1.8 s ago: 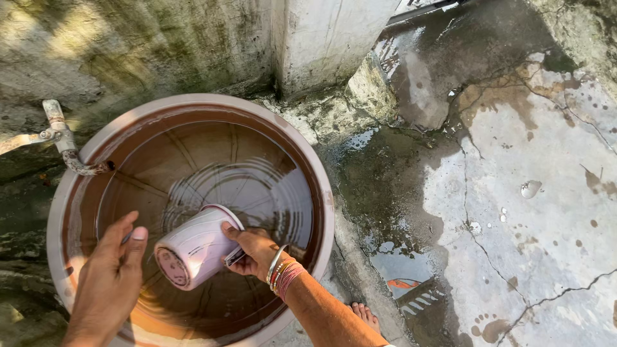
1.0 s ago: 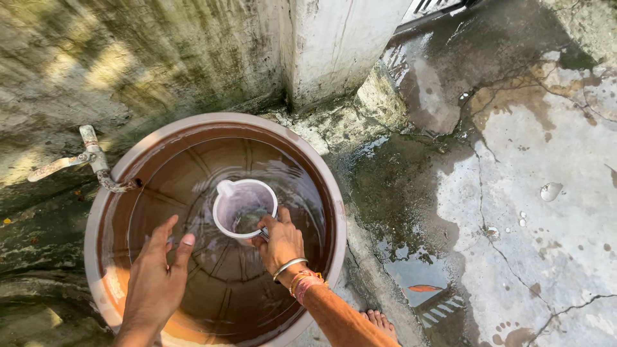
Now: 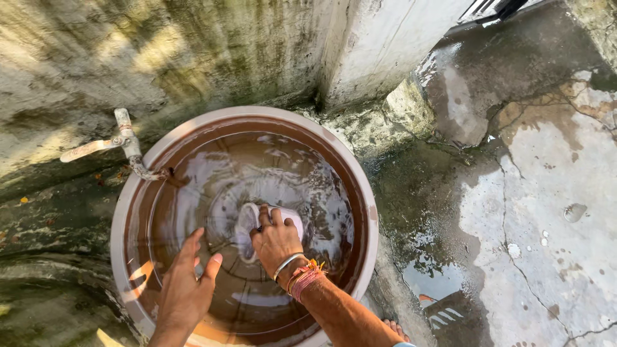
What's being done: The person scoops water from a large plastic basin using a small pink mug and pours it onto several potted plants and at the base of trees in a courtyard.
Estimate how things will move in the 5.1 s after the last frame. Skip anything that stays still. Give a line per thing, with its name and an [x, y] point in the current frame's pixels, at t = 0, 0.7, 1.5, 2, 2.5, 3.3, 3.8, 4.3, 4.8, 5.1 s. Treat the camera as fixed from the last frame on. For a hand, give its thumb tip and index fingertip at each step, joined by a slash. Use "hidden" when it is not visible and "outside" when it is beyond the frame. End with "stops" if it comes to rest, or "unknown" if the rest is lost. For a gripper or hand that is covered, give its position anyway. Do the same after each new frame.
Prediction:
small pink plastic mug: [268, 231] [191, 222] hidden hidden hidden hidden hidden hidden hidden hidden
left hand: [219, 256]/[197, 229] [137, 233]/[117, 196] outside/[384, 150] unknown
right hand: [261, 242]/[263, 235] [223, 273]/[230, 251] unknown

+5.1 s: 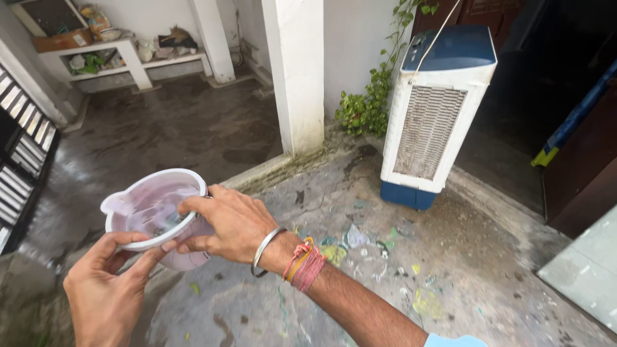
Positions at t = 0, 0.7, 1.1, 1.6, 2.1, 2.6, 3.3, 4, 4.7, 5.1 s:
small pink plastic mug: [160, 217] [263, 79] [276, 53] [311, 46] [339, 33] [361, 31] [365, 50] [363, 67] [360, 103] [361, 99]
left hand: [164, 247]/[150, 241] [256, 101]/[250, 96] [271, 67]/[266, 64] [308, 58]/[305, 54] [335, 42]/[333, 39] [355, 41]/[355, 36] [358, 60]/[358, 56] [356, 76]/[358, 69] [343, 99]/[345, 101] [356, 99]/[357, 101]
right hand: [181, 255]/[186, 213] [276, 79]/[282, 59] [287, 56]/[295, 57] [321, 43]/[325, 58] [347, 30]/[348, 47] [368, 31]/[368, 43] [371, 49]/[371, 57] [362, 71]/[367, 71] [357, 107]/[361, 105] [358, 104]/[363, 102]

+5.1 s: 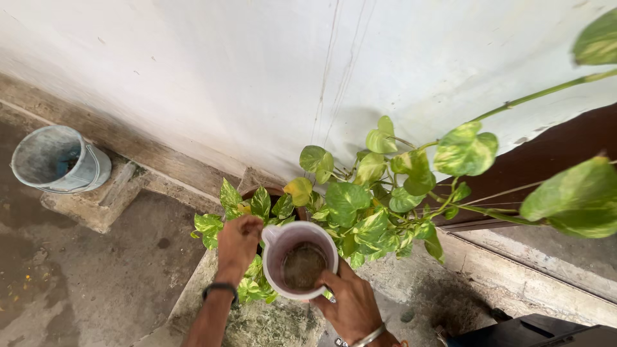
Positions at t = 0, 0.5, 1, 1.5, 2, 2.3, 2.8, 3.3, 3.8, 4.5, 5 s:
small pink plastic mug: [300, 260] [294, 241] [296, 241] [300, 226] [275, 223] [260, 227] [258, 221] [256, 219] [250, 218] [246, 226] [247, 226]
left hand: [259, 226]/[263, 224] [262, 217]/[267, 215] [264, 218]/[268, 213] [265, 221]/[266, 215] [259, 239]/[248, 226] [244, 240]/[234, 232] [244, 234]/[232, 223] [243, 230]/[231, 221] [235, 230]/[224, 221] [228, 243]/[219, 232] [231, 243]/[220, 235]
right hand: [313, 300]/[319, 283] [299, 277]/[311, 258] [299, 275]/[310, 257] [303, 263]/[309, 246] [281, 262]/[285, 251] [302, 220]/[296, 217] [295, 202]/[286, 205] [287, 202]/[277, 205] [291, 195]/[281, 197] [287, 201]/[283, 202] [292, 205]/[286, 202]

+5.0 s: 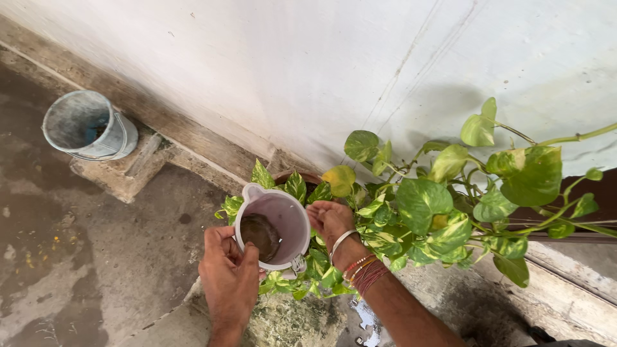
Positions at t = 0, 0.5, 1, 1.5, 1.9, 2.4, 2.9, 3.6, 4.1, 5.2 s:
small pink plastic mug: [272, 228] [276, 224] [270, 217] [268, 205] [269, 210] [271, 209] [277, 213] [259, 203] [333, 231] [340, 255]
left hand: [251, 247]/[240, 236] [260, 239]/[250, 227] [249, 227]/[236, 213] [244, 214]/[235, 199] [247, 218]/[240, 205] [245, 220]/[237, 204] [256, 220]/[249, 208] [236, 226]/[219, 205] [313, 251]/[293, 234] [293, 228]/[296, 221]
right hand: [319, 206]/[312, 202] [312, 207]/[306, 209] [313, 199]/[304, 199] [312, 195]/[303, 196] [305, 193]/[299, 196] [314, 205]/[310, 207] [309, 197]/[301, 202] [289, 221]/[304, 176] [345, 277]/[355, 258] [349, 299]/[360, 274]

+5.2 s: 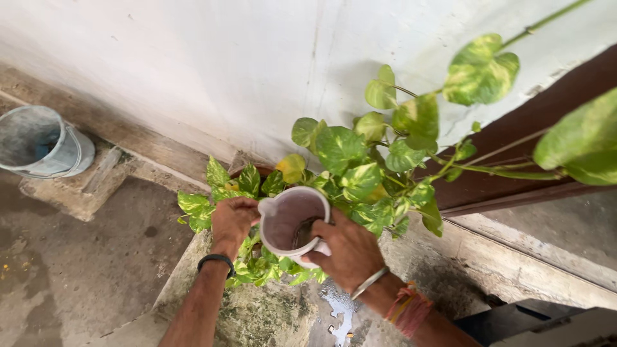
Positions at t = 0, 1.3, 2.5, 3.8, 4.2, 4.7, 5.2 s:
small pink plastic mug: [295, 224] [284, 213] [288, 218] [300, 204] [298, 208] [287, 203] [289, 188]
left hand: [259, 209]/[261, 202] [247, 194]/[253, 188] [250, 192]/[259, 194] [255, 225]/[262, 212] [263, 218]/[265, 203] [245, 200]/[247, 190] [234, 188]/[217, 156]
right hand: [305, 261]/[314, 239] [289, 247]/[297, 223] [299, 254]/[307, 242] [315, 233]/[317, 218] [317, 239]/[318, 225] [310, 241]/[310, 221] [318, 241]/[325, 210]

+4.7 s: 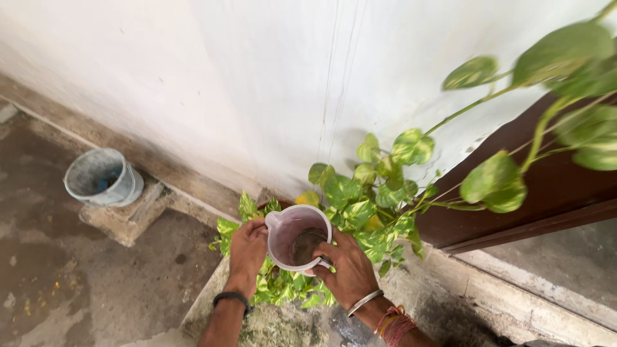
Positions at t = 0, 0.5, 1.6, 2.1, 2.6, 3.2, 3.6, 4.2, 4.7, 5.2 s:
left hand: [266, 230]/[269, 222] [258, 223]/[250, 197] outside unknown

